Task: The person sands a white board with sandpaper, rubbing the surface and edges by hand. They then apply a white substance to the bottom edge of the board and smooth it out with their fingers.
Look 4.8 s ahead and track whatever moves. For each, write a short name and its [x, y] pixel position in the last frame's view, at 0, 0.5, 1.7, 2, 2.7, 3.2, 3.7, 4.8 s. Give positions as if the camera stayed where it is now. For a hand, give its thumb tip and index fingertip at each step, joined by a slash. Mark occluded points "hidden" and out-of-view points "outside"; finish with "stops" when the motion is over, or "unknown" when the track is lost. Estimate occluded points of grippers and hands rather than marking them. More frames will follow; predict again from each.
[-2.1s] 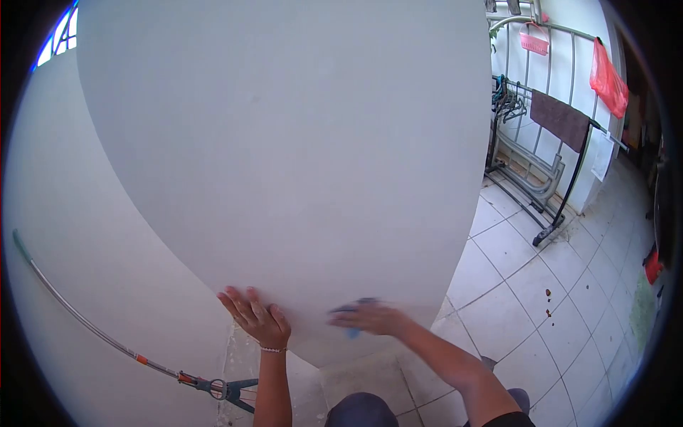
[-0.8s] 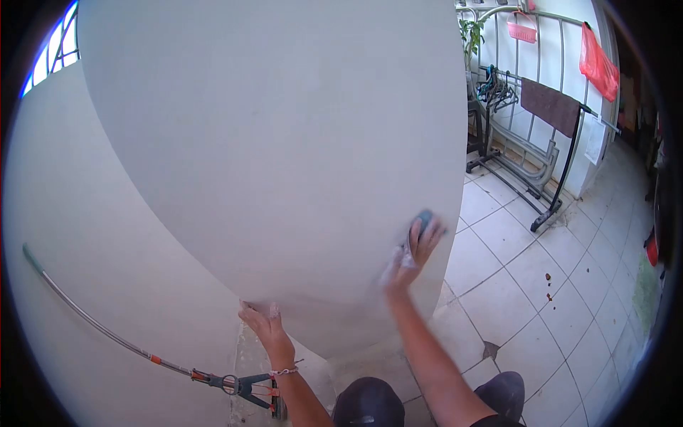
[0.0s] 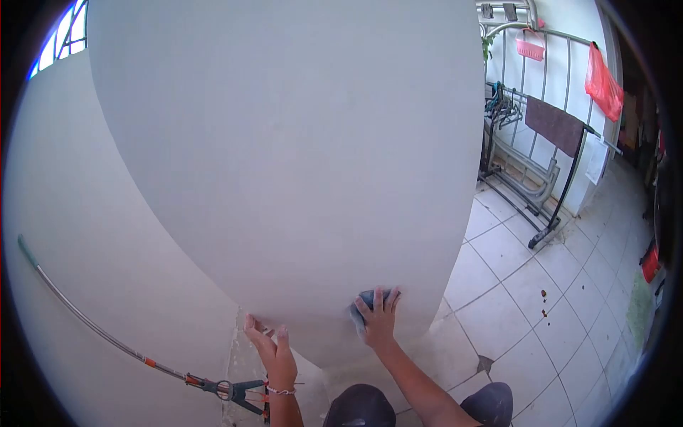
folded blue-backed sandpaper: [371, 306] [361, 257] [316, 321] [314, 327] [356, 358] [364, 364] [285, 353] [329, 327]
left hand: [282, 329]/[250, 312] [249, 333]/[246, 318] [337, 318]/[302, 305] [309, 348]/[285, 336] [358, 368]/[357, 345] [368, 372]/[347, 348] [283, 339]/[265, 333] [354, 328]/[346, 316]
right hand: [354, 311]/[350, 295] [340, 278]/[331, 257] [318, 332]/[306, 316] [313, 333]/[297, 325] [351, 360]/[360, 337] [386, 381]/[409, 371] [407, 320]/[409, 322] [410, 316]/[410, 302]

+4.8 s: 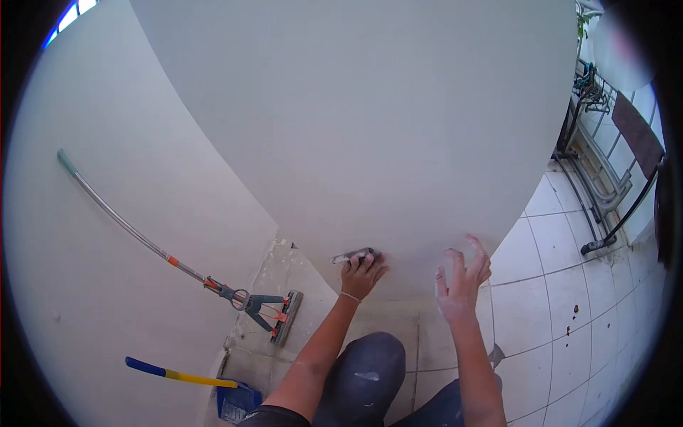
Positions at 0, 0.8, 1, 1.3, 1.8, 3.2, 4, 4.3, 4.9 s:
folded blue-backed sandpaper: [359, 257] [281, 164] [248, 122] [211, 94] [339, 234] [260, 111] outside [364, 246] [341, 98]
left hand: [384, 267]/[379, 250] [282, 186]/[286, 169] [266, 129]/[269, 121] [240, 108]/[220, 67] [356, 233]/[327, 215] [298, 124]/[269, 79] outside [372, 237]/[370, 214] [376, 135]/[362, 85]
right hand: [444, 272]/[449, 255] [412, 289]/[426, 273] [414, 289]/[430, 272] [417, 283]/[434, 266] [445, 265]/[461, 250] [449, 261]/[475, 228] [448, 268]/[473, 228] [451, 272]/[477, 231] [501, 262]/[539, 246]

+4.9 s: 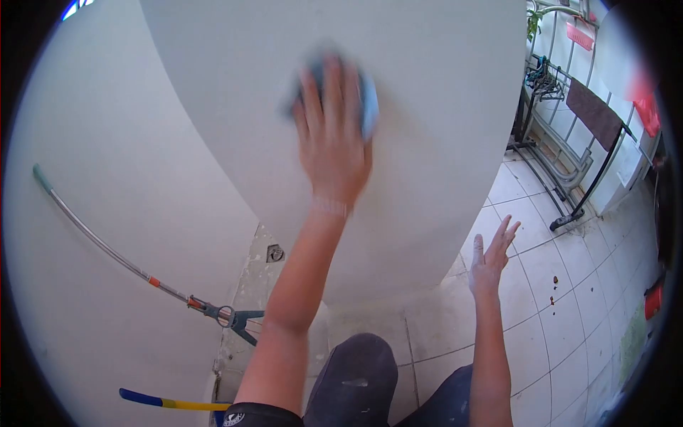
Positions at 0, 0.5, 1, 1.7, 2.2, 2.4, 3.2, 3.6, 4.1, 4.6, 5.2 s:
folded blue-backed sandpaper: [333, 98] [370, 210] [302, 255] [311, 252] [175, 66] [179, 55] [184, 66] [327, 250] [254, 154] [268, 170] [307, 234]
left hand: [363, 130]/[352, 86] [360, 220]/[389, 198] [296, 259]/[315, 245] [315, 252]/[300, 230] [217, 73]/[160, 49] [223, 77]/[191, 43] [232, 79]/[196, 47] [339, 250]/[328, 231] [295, 171]/[262, 140] [294, 180]/[259, 147] [323, 238]/[305, 212]
right hand: [479, 236]/[510, 216] [476, 233]/[503, 211] [465, 235]/[490, 210] [463, 229]/[481, 206] [465, 226]/[477, 202] [462, 228]/[472, 203] [467, 230]/[479, 205] unknown

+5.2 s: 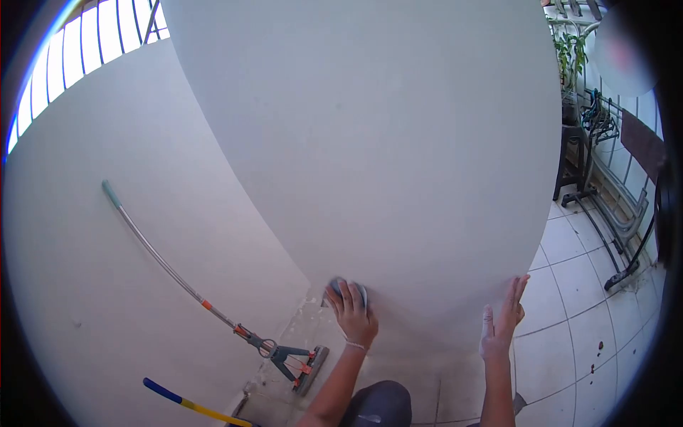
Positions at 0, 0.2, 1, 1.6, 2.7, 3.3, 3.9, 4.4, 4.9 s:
folded blue-backed sandpaper: [346, 295] [292, 207] [319, 267] [331, 281] [353, 332] [358, 332] [376, 336] [335, 289] [355, 326]
left hand: [361, 300]/[346, 276] [321, 221]/[296, 187] [346, 268]/[310, 253] [348, 293]/[342, 275] [344, 334]/[358, 326] [351, 330]/[369, 330] [367, 333]/[382, 326] [351, 300]/[347, 279] [348, 327]/[368, 320]
right hand: [493, 304]/[519, 278] [490, 304]/[515, 278] [481, 309]/[509, 281] [490, 308]/[508, 282] [488, 309]/[505, 282] [490, 307]/[511, 281] [489, 308]/[510, 281] [505, 311]/[510, 283] [509, 312]/[517, 285]

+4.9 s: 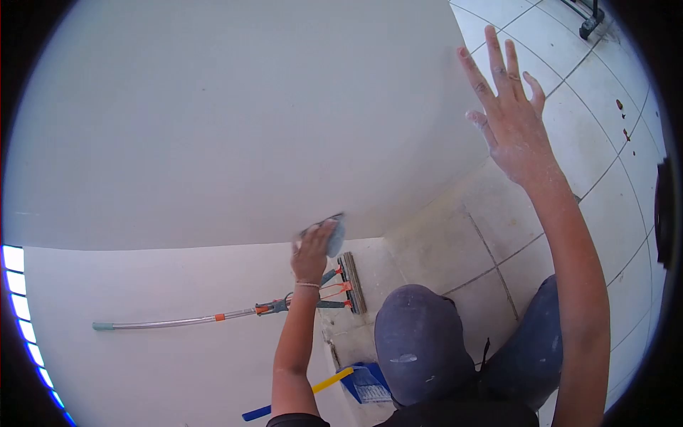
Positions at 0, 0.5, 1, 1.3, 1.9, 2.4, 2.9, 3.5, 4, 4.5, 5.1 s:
folded blue-backed sandpaper: [324, 234] [361, 229] [359, 218] [279, 230] [281, 219] [324, 220] [369, 220] [374, 227] [342, 249] [332, 251] [245, 149]
left hand: [322, 239]/[332, 218] [381, 220]/[348, 227] [369, 209]/[347, 210] [303, 208]/[262, 226] [311, 207]/[264, 221] [340, 214]/[313, 212] [370, 216]/[350, 204] [388, 235]/[369, 216] [330, 258]/[341, 244] [298, 275]/[303, 262] [194, 223]/[151, 221]
right hand: [483, 104]/[459, 57] [467, 126]/[449, 70] [482, 134]/[469, 76] [493, 137]/[502, 76] [506, 126]/[549, 66] unknown

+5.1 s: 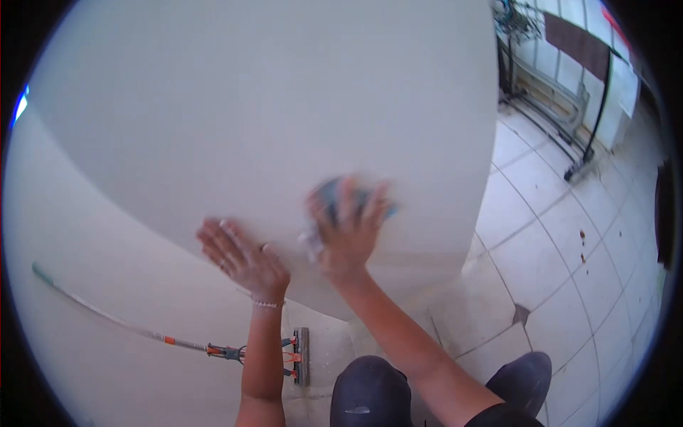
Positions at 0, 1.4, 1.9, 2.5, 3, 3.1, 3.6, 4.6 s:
folded blue-backed sandpaper: [344, 208] [401, 196] [355, 175] outside [276, 270] [201, 229] [285, 302] [445, 238]
left hand: [262, 243]/[219, 217] [188, 248]/[156, 230] [158, 236]/[141, 214] [108, 275]/[112, 249] [125, 304]/[126, 283] [134, 306]/[135, 288] [92, 242]/[71, 219] [465, 88]/[506, 71]
right hand: [310, 231]/[307, 200] [374, 205]/[370, 174] [341, 181]/[333, 136] [316, 30]/outside [291, 270]/[242, 275] [223, 238]/[166, 238] [304, 303]/[267, 295] [432, 236]/[453, 213]

